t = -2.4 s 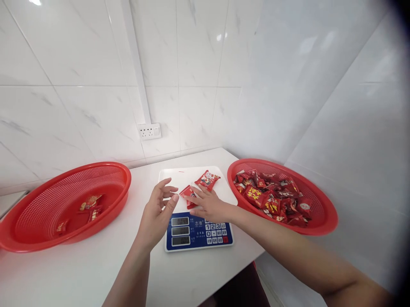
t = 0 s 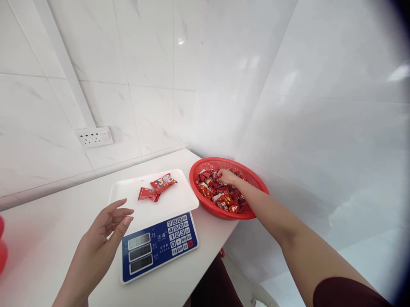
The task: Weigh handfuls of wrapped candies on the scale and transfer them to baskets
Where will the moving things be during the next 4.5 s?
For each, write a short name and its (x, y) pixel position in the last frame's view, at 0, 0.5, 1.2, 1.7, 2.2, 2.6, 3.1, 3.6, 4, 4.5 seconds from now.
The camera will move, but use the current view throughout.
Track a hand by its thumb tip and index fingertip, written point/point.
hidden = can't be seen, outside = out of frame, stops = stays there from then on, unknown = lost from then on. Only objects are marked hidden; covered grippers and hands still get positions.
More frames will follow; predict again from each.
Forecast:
dark red candy packet: hidden hidden hidden (169, 193) (155, 203) (156, 207) stops
left hand: (128, 219)/(124, 201) (130, 220)/(126, 202) (131, 220)/(128, 205) (123, 221)/(123, 207) (109, 221)/(109, 207) stops
right hand: (214, 175)/(215, 174) (225, 175)/(226, 175) (225, 177)/(224, 175) (178, 192)/(170, 189) (155, 206)/(149, 192) (159, 190)/(160, 187) (172, 187)/(168, 184) (175, 192)/(169, 189) (206, 181)/(202, 179) (222, 185)/(220, 186)

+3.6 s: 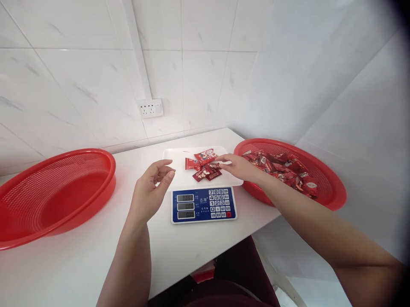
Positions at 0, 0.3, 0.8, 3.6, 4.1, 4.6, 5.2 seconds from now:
red wrapped candy: hidden hidden hidden hidden hidden (283, 160) (219, 152)
right hand: (220, 164)/(213, 161) (254, 160)/(248, 158) (270, 168)/(268, 169) (288, 182)/(276, 175) unknown

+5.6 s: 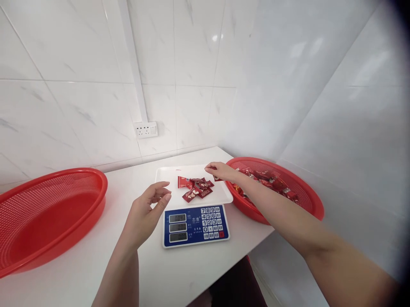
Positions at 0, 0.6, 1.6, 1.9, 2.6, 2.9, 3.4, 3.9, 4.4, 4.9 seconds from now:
red wrapped candy: (199, 182) (198, 180) (201, 172) (219, 161) hidden hidden hidden hidden hidden hidden
dark red candy with white lettering: (207, 184) hidden (214, 187) (224, 175) hidden hidden hidden hidden hidden hidden
left hand: (169, 194)/(168, 185) (172, 195)/(170, 186) (173, 195)/(171, 187) (172, 195)/(169, 186) (176, 197)/(173, 188) stops
right hand: (205, 170)/(206, 172) (197, 186)/(200, 182) (202, 177)/(206, 180) (221, 168)/(222, 171) (258, 198)/(248, 181) (252, 196)/(251, 192) (244, 201)/(236, 186) unknown

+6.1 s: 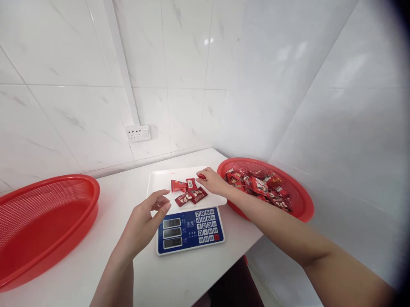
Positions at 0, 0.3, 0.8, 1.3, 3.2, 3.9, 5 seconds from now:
red and white wrapped candy: (202, 176) (198, 185) stops
red candy with round white logo: hidden hidden hidden hidden (256, 177) (191, 190) (191, 190)
left hand: (168, 204)/(169, 193) (167, 203)/(167, 193) (168, 205)/(170, 194) (153, 196)/(152, 190) (158, 197)/(153, 190) (155, 197)/(153, 190) (159, 197)/(158, 191)
right hand: (196, 179)/(195, 176) (194, 189)/(189, 185) (197, 189)/(194, 184) (224, 191)/(217, 185) (253, 177)/(258, 184) (218, 195)/(213, 193) (227, 216)/(225, 223)

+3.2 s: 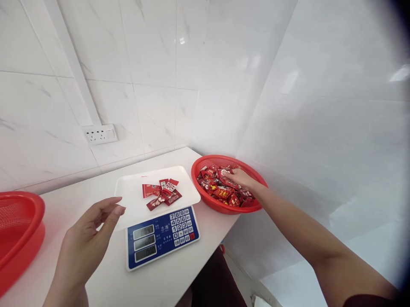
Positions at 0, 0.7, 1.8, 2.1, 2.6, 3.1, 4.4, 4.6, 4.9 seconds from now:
red and white wrapped candy: (172, 184) (172, 184) (172, 184) (172, 184) (172, 184) (172, 184) (172, 184) (177, 188) (180, 189)
red candy with round white logo: (225, 173) (164, 194) stops
left hand: (121, 208)/(117, 200) (117, 209)/(115, 201) (122, 208)/(122, 201) (113, 205)/(108, 195) (63, 239)/(41, 235) (166, 207)/(159, 187) (139, 195)/(132, 183) (182, 194)/(175, 180) (184, 193)/(176, 190)
right hand: (223, 173)/(227, 180) (190, 195)/(187, 193) (201, 214)/(200, 221) (202, 215)/(200, 221) (203, 215)/(201, 222) (203, 217)/(200, 223) stops

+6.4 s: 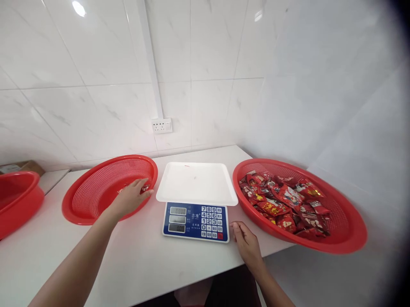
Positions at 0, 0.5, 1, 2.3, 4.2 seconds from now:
right hand: (233, 223)/(229, 227) (234, 224)/(230, 231) (283, 202)/(280, 186) (286, 191)/(275, 188) (258, 183)/(259, 179)

